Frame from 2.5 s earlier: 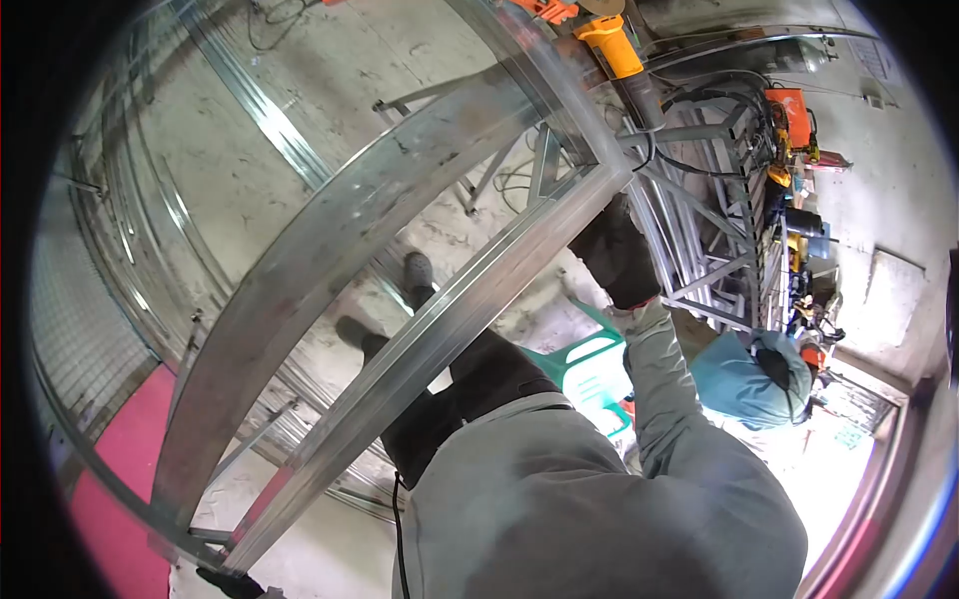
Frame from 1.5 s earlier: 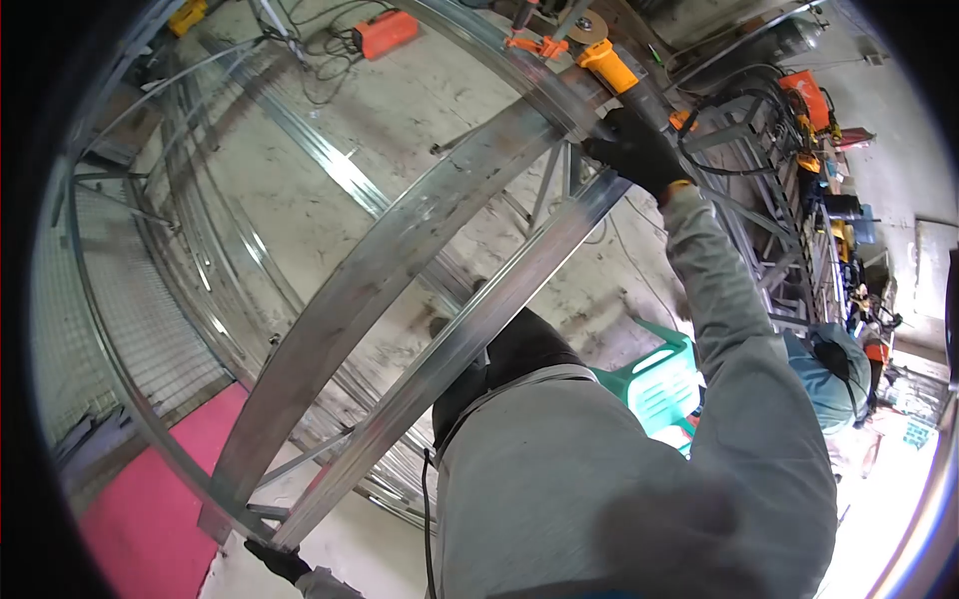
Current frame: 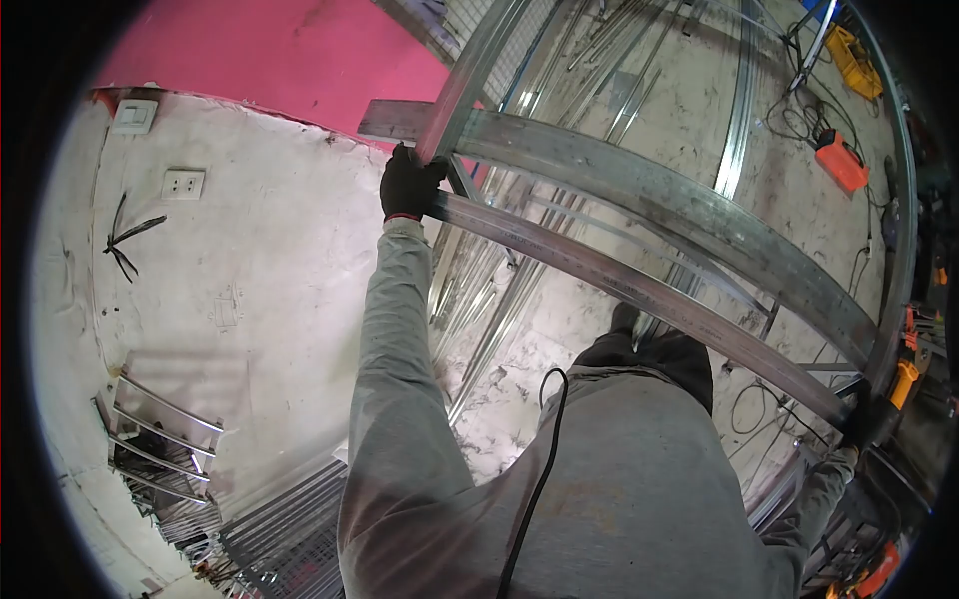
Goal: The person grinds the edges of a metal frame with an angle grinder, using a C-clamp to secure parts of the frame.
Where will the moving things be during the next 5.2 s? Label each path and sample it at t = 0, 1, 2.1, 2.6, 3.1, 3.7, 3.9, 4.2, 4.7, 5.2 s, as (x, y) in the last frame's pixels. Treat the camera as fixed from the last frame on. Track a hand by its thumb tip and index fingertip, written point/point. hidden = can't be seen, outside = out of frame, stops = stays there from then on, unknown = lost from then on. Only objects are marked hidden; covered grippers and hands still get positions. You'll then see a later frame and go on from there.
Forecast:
mitred rectangular steel tube: (637, 285) (643, 291) (696, 364) (692, 376) (689, 387) (694, 376) (694, 374) (693, 368) (753, 357) (740, 311)
left hand: (443, 163)/(408, 151) (434, 161)/(421, 153) (400, 164)/(399, 153) unknown
right hand: (866, 381)/(871, 408) (745, 379)/(777, 334) (737, 353)/(750, 349) unknown

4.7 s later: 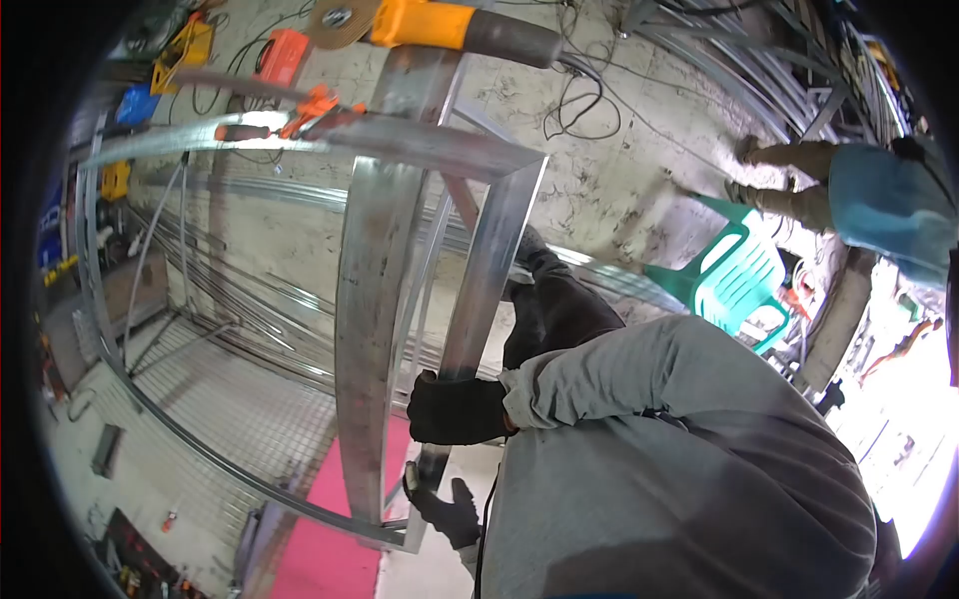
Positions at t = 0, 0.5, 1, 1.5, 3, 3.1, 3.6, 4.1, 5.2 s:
mitred rectangular steel tube: (470, 322) (424, 326) (414, 328) (431, 338) (473, 348) (474, 347) (479, 352) (483, 344) (473, 397)
right hand: (436, 423)/(434, 419) (432, 424)/(428, 420) (589, 202)/(562, 180) (545, 194)/(500, 155) (529, 214)/(511, 200) (529, 207)/(507, 192) (532, 234)/(513, 199) (532, 226)/(507, 192) (527, 299)/(504, 276)

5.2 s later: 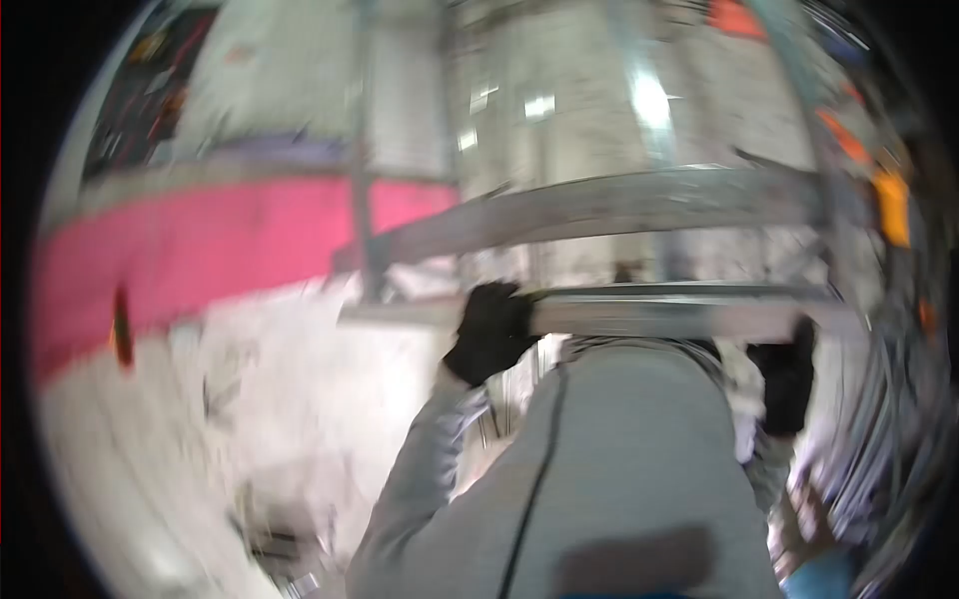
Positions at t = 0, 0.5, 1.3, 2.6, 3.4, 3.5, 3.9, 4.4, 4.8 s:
orange angle grinder: (893, 213) (893, 213) (890, 209) (684, 162) (591, 123) (586, 122) (597, 96) (621, 149) (629, 149)
mitred rectangular steel tube: (599, 314) (581, 230) (569, 212) (592, 225) (592, 225) (592, 225) (592, 225) (563, 236) (565, 235)
left hand: (542, 334)/(539, 293) (471, 301)/(454, 273) (468, 295)/(473, 272) (583, 228)/(656, 247) (559, 204)/(577, 190) (526, 185)/(567, 181) (557, 150)/(568, 113) (580, 146)/(609, 121) (587, 138)/(612, 113)
right hand: (783, 339)/(778, 313) (685, 209)/(667, 217) (889, 200)/(906, 193) (779, 237)/(741, 173) (633, 106)/(601, 84) (625, 114)/(595, 91) (600, 166)/(615, 124) (621, 250)/(626, 205) (630, 235)/(627, 207)

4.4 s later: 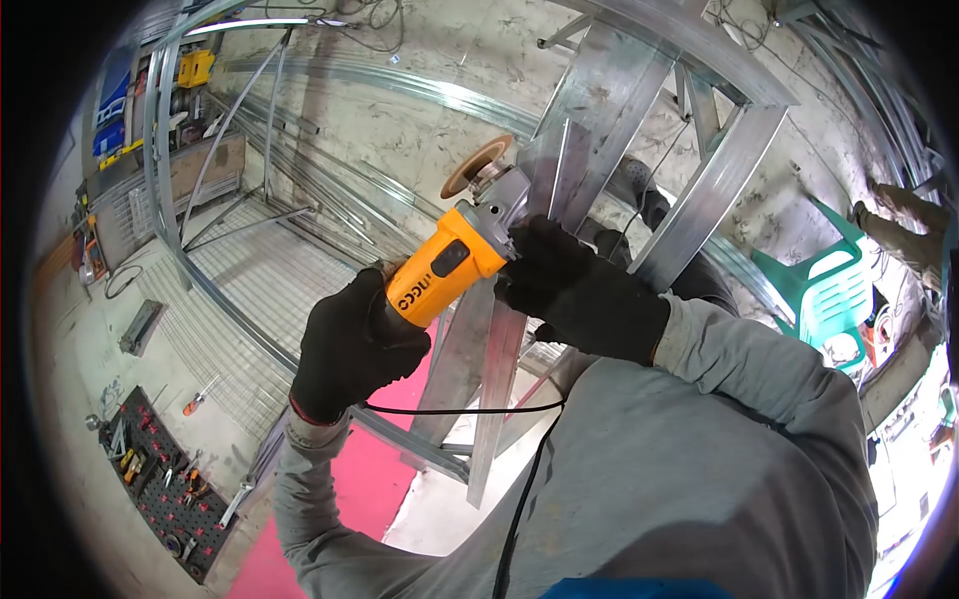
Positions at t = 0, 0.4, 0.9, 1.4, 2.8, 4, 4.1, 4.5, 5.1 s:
orange angle grinder: (447, 262) (453, 247) (452, 247) (455, 242) (467, 233) (469, 232) (471, 230) (481, 223) (398, 261)
left hand: (412, 335)/(405, 277) (410, 316)/(398, 265) (408, 311)/(393, 267) (410, 304)/(398, 258) (419, 285)/(406, 254) (422, 281)/(410, 253) (427, 282)/(412, 255) (431, 287)/(421, 241) (397, 341)/(382, 292)
right hand: (547, 316)/(508, 285) (538, 305)/(509, 288) (537, 300)/(507, 287) (537, 298)/(509, 289) (539, 296)/(504, 285) (539, 300)/(506, 287) (539, 299)/(506, 287) (540, 300)/(505, 287) (532, 296)/(512, 281)

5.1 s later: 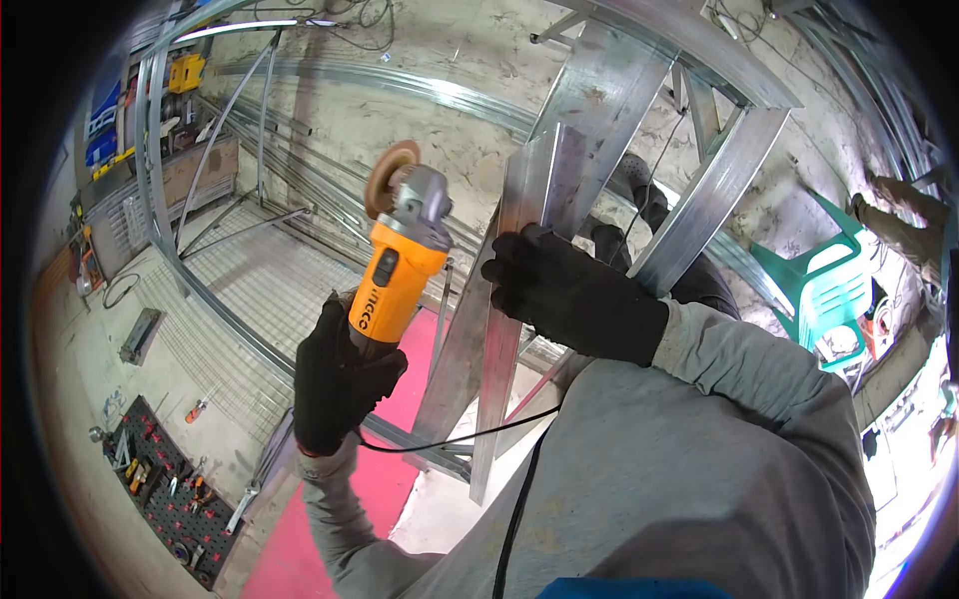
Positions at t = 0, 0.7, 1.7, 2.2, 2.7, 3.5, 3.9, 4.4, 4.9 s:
orange angle grinder: (393, 273) (405, 288) (637, 368) hidden outside outside outside stops
mitred rectangular steel tube: (506, 311) (498, 352) (498, 352) (497, 341) (486, 288) (619, 288) (634, 271) (627, 284) (630, 276)
left hand: (394, 354)/(377, 305) (474, 326)/(448, 309) (631, 407)/(592, 391) (510, 379)/(447, 378) (507, 379)/(469, 372) (571, 392)/(541, 381) (591, 368)/(557, 353) (602, 362)/(561, 350) (608, 356)/(567, 348)
right hand: (529, 304)/(508, 289) (425, 330)/(421, 299) (587, 419)/(588, 374) (876, 96)/(849, 70) outside outside outside unknown

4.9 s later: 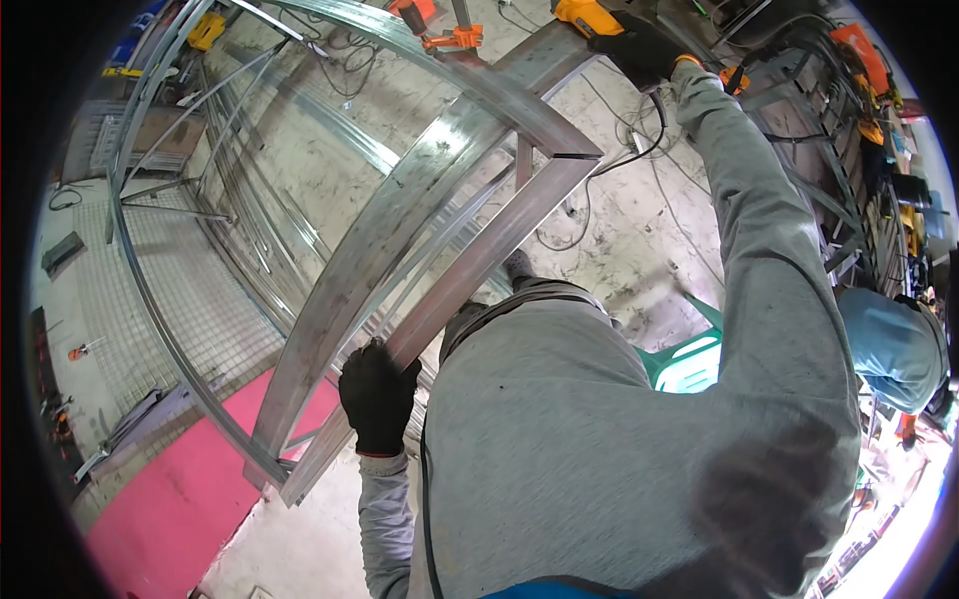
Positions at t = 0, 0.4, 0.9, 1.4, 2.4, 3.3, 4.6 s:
orange angle grinder: (599, 25) (599, 17) (592, 12) (603, 13) (611, 34) (615, 32) (628, 52)
mitred rectangular steel tube: (445, 297) (421, 327) (359, 411) (358, 399) (454, 292) (458, 287) (470, 268)
right hand: (592, 43)/(593, 23) (570, 45)/(568, 24) (516, 49)/(514, 31) (529, 48)/(525, 30) (605, 49)/(599, 24) (609, 43)/(608, 21) (563, 181)/(604, 152)

